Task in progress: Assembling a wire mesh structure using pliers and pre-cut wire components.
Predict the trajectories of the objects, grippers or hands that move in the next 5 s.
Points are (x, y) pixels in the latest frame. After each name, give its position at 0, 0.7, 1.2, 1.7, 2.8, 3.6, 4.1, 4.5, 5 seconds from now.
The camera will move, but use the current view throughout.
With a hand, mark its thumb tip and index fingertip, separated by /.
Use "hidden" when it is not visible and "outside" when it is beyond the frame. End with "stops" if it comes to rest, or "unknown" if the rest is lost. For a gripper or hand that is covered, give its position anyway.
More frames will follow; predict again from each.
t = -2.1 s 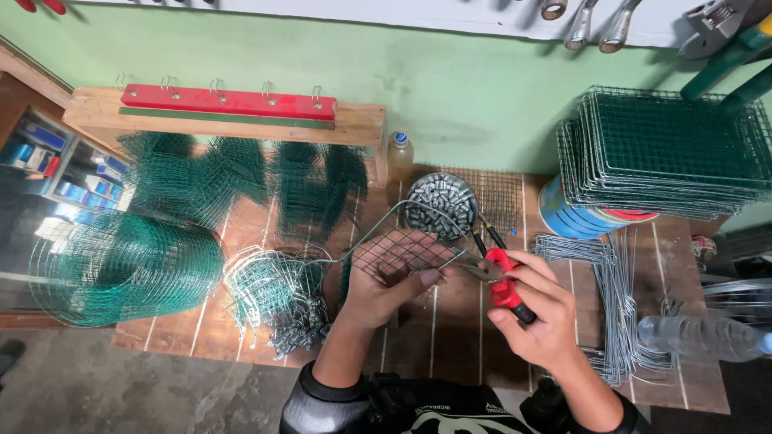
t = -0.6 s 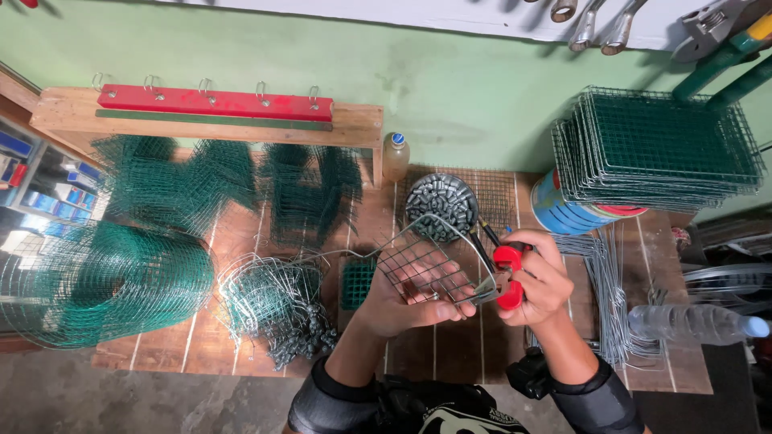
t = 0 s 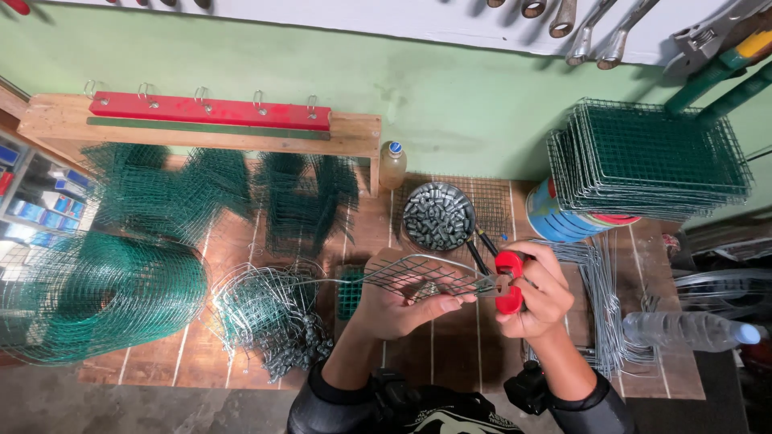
red-handled needle-nose pliers: (505, 285) (500, 289) (501, 282) (501, 281) (501, 264) (523, 242) (555, 225) (544, 233) (542, 234)
bent wire frame with green mesh piece: (425, 277) (419, 287) (419, 290) (416, 284) (441, 220) (466, 228) (503, 217) (488, 227) (487, 230)
left hand: (457, 302)/(463, 282) (455, 304)/(458, 287) (453, 296)/(441, 284) (456, 284)/(445, 268) (441, 246)/(440, 218) (450, 241)/(472, 222) (442, 248)/(438, 229) (449, 263)/(453, 242) (449, 270)/(456, 253)
right hand: (490, 304)/(501, 277) (485, 309)/(498, 280) (487, 298)/(503, 279) (489, 287)/(503, 278) (509, 283)/(489, 287) (478, 270)/(506, 286) (520, 251)/(544, 269) (509, 265)/(534, 282) (512, 266)/(539, 287)

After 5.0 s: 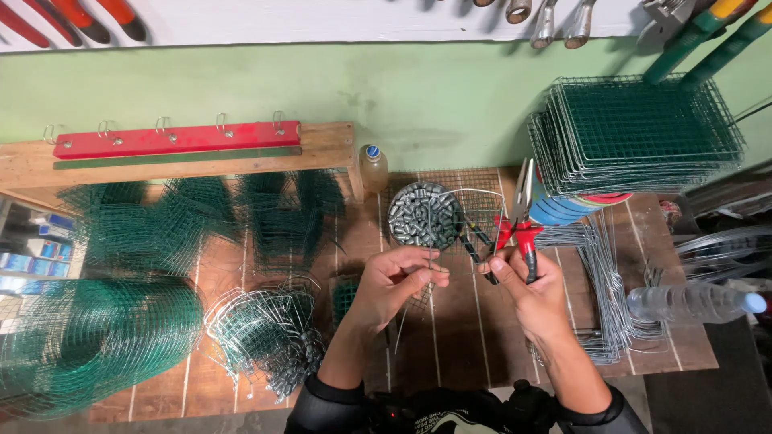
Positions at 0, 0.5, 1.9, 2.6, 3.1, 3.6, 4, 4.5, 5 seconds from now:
red-handled needle-nose pliers: (520, 227) (538, 214) (514, 242) (495, 270) (503, 265) (503, 275) (576, 272) (503, 289) (493, 284)
bent wire frame with green mesh piece: (464, 229) (467, 219) (411, 195) (410, 235) (415, 228) (415, 220) (415, 220) (400, 218) (387, 218)
left hand: (429, 274)/(436, 256) (436, 274)/(435, 234) (416, 226)/(412, 211) (425, 255)/(411, 235) (422, 249)/(378, 233) (436, 248)/(411, 208) (438, 248)/(415, 208) (431, 246)/(400, 209) (430, 255)/(393, 214)
right hand: (493, 262)/(522, 281) (506, 244)/(532, 264) (476, 266)/(502, 261) (500, 286)/(506, 278) (511, 284)/(513, 272) (510, 295)/(519, 284) (539, 290)/(562, 278) (501, 317)/(505, 310) (493, 309)/(497, 304)

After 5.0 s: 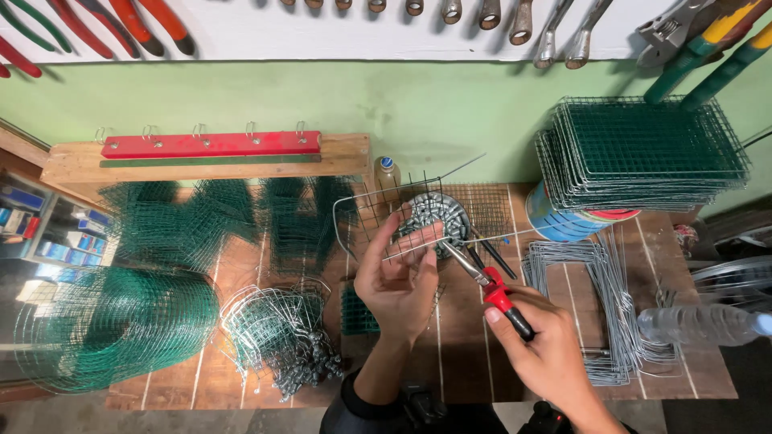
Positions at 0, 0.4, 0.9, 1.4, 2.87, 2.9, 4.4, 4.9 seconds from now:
red-handled needle-nose pliers: (491, 288) (493, 291) (499, 285) (503, 275) (493, 274) (494, 274) (494, 292) (498, 274)
bent wire frame with green mesh piece: (391, 219) (389, 219) (385, 215) (399, 209) (402, 197) (402, 197) (432, 238) (402, 208)
left hand: (430, 255)/(396, 215) (422, 241)/(390, 210) (418, 237)/(386, 207) (431, 234)/(391, 193) (432, 224)/(391, 180) (433, 224)/(391, 180) (438, 245)/(430, 232) (432, 237)/(378, 188)
right hand: (490, 313)/(495, 309) (490, 316)/(499, 315) (495, 313)/(499, 308) (499, 305)/(497, 291) (486, 305)/(490, 293) (485, 305)/(490, 294) (514, 309)/(511, 339) (487, 298)/(500, 284)

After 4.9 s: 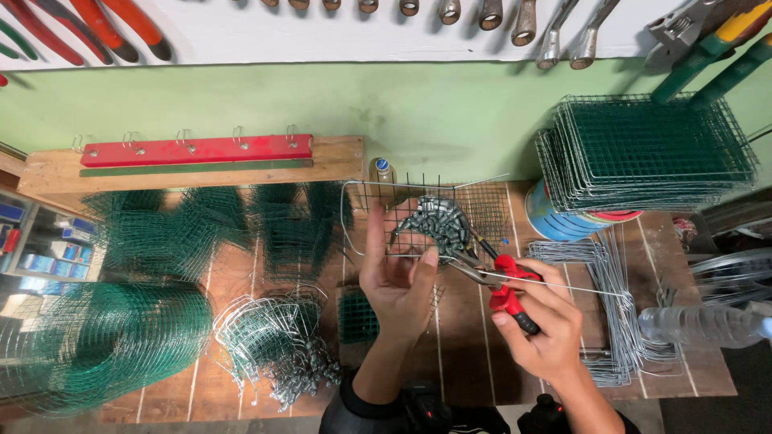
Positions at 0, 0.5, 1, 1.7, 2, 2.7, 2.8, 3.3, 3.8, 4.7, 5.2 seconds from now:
red-handled needle-nose pliers: (502, 287) (502, 280) (505, 293) (508, 303) (507, 299) (503, 297) (501, 297) (493, 300) (497, 305) (510, 285) (508, 267)
bent wire frame with green mesh piece: (401, 221) (413, 221) (437, 232) (433, 233) (430, 233) (422, 237) (419, 239) (406, 246) (410, 260) (404, 240) (403, 234)
left hand: (433, 252)/(375, 201) (437, 262)/(388, 197) (444, 281)/(415, 203) (449, 280)/(404, 208) (446, 277)/(399, 207) (449, 275)/(394, 215) (451, 275)/(397, 219) (444, 271)/(386, 232) (441, 268)/(395, 255) (422, 267)/(422, 241) (405, 259)/(415, 225)
right hand: (491, 312)/(504, 297) (492, 306)/(512, 295) (493, 308)/(517, 297) (498, 311)/(505, 301) (498, 305)/(506, 300) (492, 306)/(502, 297) (494, 307)/(500, 300) (485, 317)/(483, 310) (491, 324)/(493, 321) (506, 303)/(509, 300) (501, 295)/(490, 291)

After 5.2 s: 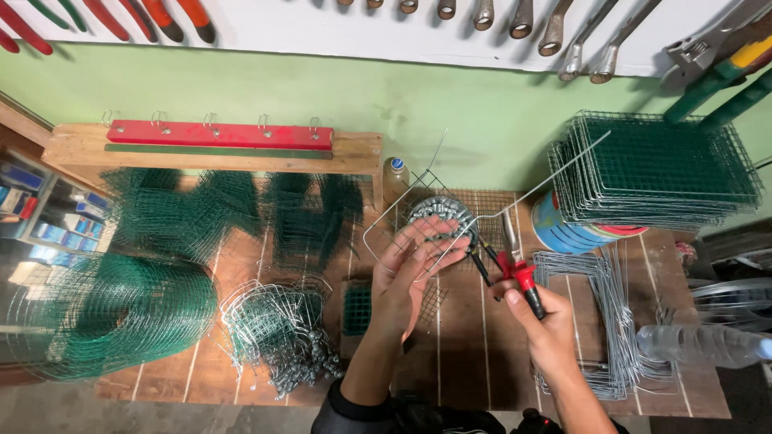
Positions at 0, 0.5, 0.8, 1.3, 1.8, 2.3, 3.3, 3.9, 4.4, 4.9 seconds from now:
red-handled needle-nose pliers: (517, 268) (503, 284) (491, 298) (496, 304) (501, 303) (506, 303) (501, 310) (506, 311) (508, 316) (509, 318)
bent wire frame with green mesh piece: (422, 225) (420, 229) (412, 223) (419, 230) (420, 230) (421, 232) (426, 235) (431, 236) (437, 237) (438, 248)
left hand: (423, 248)/(433, 218) (427, 250)/(424, 227) (421, 249)/(421, 230) (430, 257)/(423, 233) (431, 260)/(426, 236) (432, 261)/(426, 237) (436, 266)/(431, 243) (443, 266)/(436, 241) (448, 270)/(442, 251) (445, 278)/(442, 263)
right hand: (509, 294)/(498, 290) (496, 313)/(496, 307) (482, 329)/(488, 315) (491, 329)/(501, 317) (501, 327)/(506, 314) (502, 327)/(510, 313) (501, 333)/(505, 324) (505, 335)/(508, 327) stops

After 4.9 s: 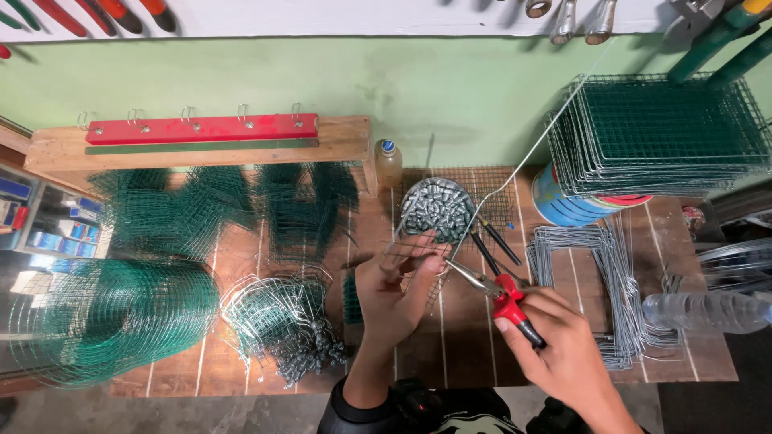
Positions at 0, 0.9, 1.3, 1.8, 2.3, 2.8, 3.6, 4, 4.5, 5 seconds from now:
red-handled needle-nose pliers: (504, 299) (504, 291) (503, 295) (515, 291) (521, 290) (508, 286) (474, 303) (500, 301) (555, 293) (574, 292)
bent wire frame with green mesh piece: (427, 231) (453, 248) (477, 254) (485, 253) (489, 252) (472, 254) (433, 262) (470, 260) (528, 263) (552, 257)
left hand: (435, 262)/(431, 247) (442, 278)/(443, 242) (451, 280)/(463, 244) (467, 283)/(468, 245) (473, 283)/(472, 249) (454, 286)/(454, 262) (417, 280)/(410, 248) (456, 283)/(450, 232) (519, 291)/(517, 245) (544, 282)/(542, 239)
right hand: (501, 321)/(505, 308) (486, 315)/(510, 299) (485, 320)/(508, 286) (489, 314)/(516, 287) (493, 305)/(519, 281) (484, 301)/(510, 284) (456, 309)/(472, 302) (477, 312)/(501, 300) (544, 285)/(552, 276) (562, 292)/(568, 284)

